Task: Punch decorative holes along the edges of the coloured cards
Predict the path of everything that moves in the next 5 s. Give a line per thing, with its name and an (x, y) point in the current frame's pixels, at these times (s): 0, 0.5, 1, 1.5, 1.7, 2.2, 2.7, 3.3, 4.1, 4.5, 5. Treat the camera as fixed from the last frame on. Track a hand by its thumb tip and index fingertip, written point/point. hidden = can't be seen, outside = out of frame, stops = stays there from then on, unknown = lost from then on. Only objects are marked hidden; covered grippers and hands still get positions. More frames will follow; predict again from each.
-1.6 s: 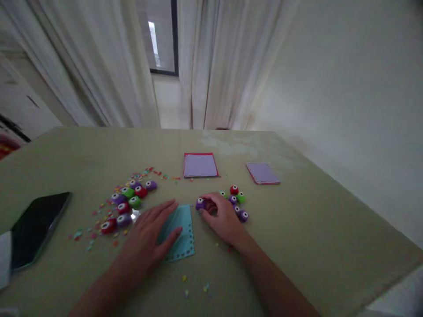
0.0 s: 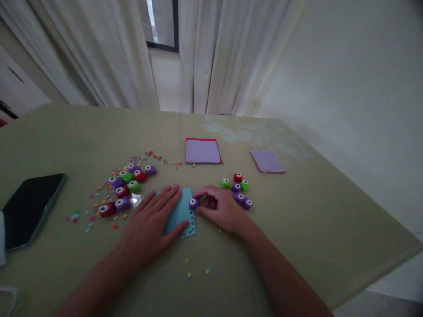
purple craft punch: (194, 203) (192, 201) (192, 201) (193, 202) (192, 201) (193, 201) (192, 202) (192, 204) (216, 197) (229, 193) (229, 193)
purple craft punch: (150, 170) (150, 170) (150, 170) (150, 170) (150, 170) (150, 170) (150, 170) (150, 170) (150, 170) (152, 169) (159, 174)
left hand: (184, 221)/(183, 191) (185, 222)/(184, 192) (185, 222)/(184, 192) (185, 222)/(184, 192) (185, 223)/(184, 192) (186, 222)/(183, 192) (187, 220)/(184, 192) (186, 219)/(184, 191) (189, 226)/(189, 196) (187, 224)/(189, 202) (186, 218)/(190, 198)
right hand: (195, 210)/(192, 199) (195, 206)/(191, 196) (195, 206)/(191, 196) (193, 206)/(191, 195) (195, 207)/(191, 192) (203, 190)/(218, 211) (173, 176)/(188, 197) (192, 192)/(195, 191) (196, 185)/(194, 182) (151, 169)/(143, 164) (163, 180)/(163, 165)

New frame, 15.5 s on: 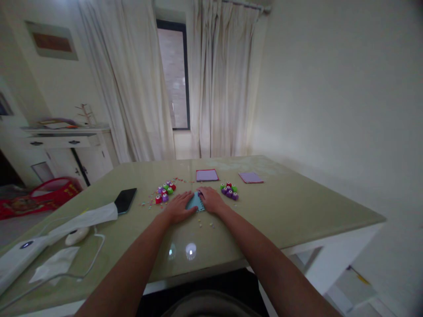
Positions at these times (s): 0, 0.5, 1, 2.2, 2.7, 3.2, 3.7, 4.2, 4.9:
purple craft punch: (200, 195) (200, 195) hidden (219, 188) (219, 188) (219, 188) (219, 188) (219, 188) hidden
red craft punch: (172, 187) (172, 187) (172, 187) (198, 191) (207, 197) (205, 197) (206, 197) (206, 197) (206, 193)
left hand: (195, 208)/(195, 198) (195, 208)/(196, 197) (201, 208)/(198, 194) (198, 217)/(198, 192) (199, 217)/(199, 191) (199, 213)/(199, 193) (198, 211)/(199, 193) (199, 212)/(200, 197) (200, 208)/(202, 195)
right hand: (200, 194)/(196, 191) (200, 195)/(196, 191) (199, 198)/(197, 194) (196, 191)/(194, 191) (208, 198)/(204, 194) (206, 199)/(203, 194) (207, 199)/(204, 194) (207, 199)/(204, 195) (207, 194)/(204, 190)

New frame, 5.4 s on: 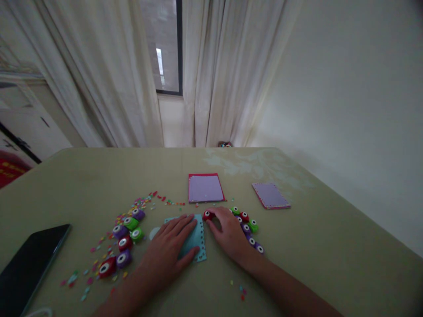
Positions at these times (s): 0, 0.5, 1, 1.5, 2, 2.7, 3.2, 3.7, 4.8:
left hand: (193, 245)/(198, 222) (193, 246)/(196, 222) (194, 246)/(197, 222) (194, 248)/(199, 221) (195, 249)/(199, 221) (195, 248)/(199, 220) (195, 243)/(199, 218) (222, 193)/(222, 192) (212, 189)/(209, 182)
right hand: (209, 220)/(204, 214) (209, 223)/(204, 215) (208, 223)/(204, 215) (206, 222)/(201, 215) (205, 223)/(200, 215) (204, 224)/(200, 215) (205, 223)/(200, 213) (210, 230)/(204, 227) (206, 223)/(201, 226)

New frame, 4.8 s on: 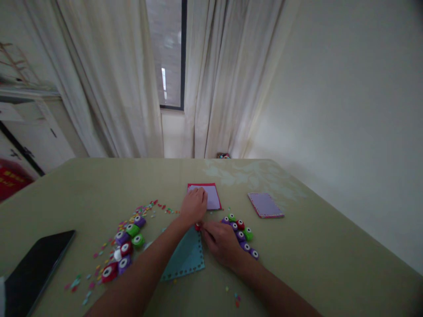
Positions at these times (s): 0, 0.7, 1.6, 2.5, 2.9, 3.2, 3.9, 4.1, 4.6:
left hand: (210, 199)/(206, 192) (191, 259)/(191, 240) (185, 269)/(191, 244) (187, 269)/(192, 243) (187, 270)/(191, 244) (186, 271)/(191, 244) (187, 269)/(191, 245) (187, 258)/(192, 239) (183, 253)/(189, 231)
right hand: (203, 231)/(198, 234) (196, 204)/(204, 216) (195, 218)/(202, 220) (187, 207)/(197, 223) (185, 210)/(193, 227) (183, 212)/(190, 230) (188, 203)/(194, 219) (194, 202)/(203, 212) (197, 225)/(201, 224)

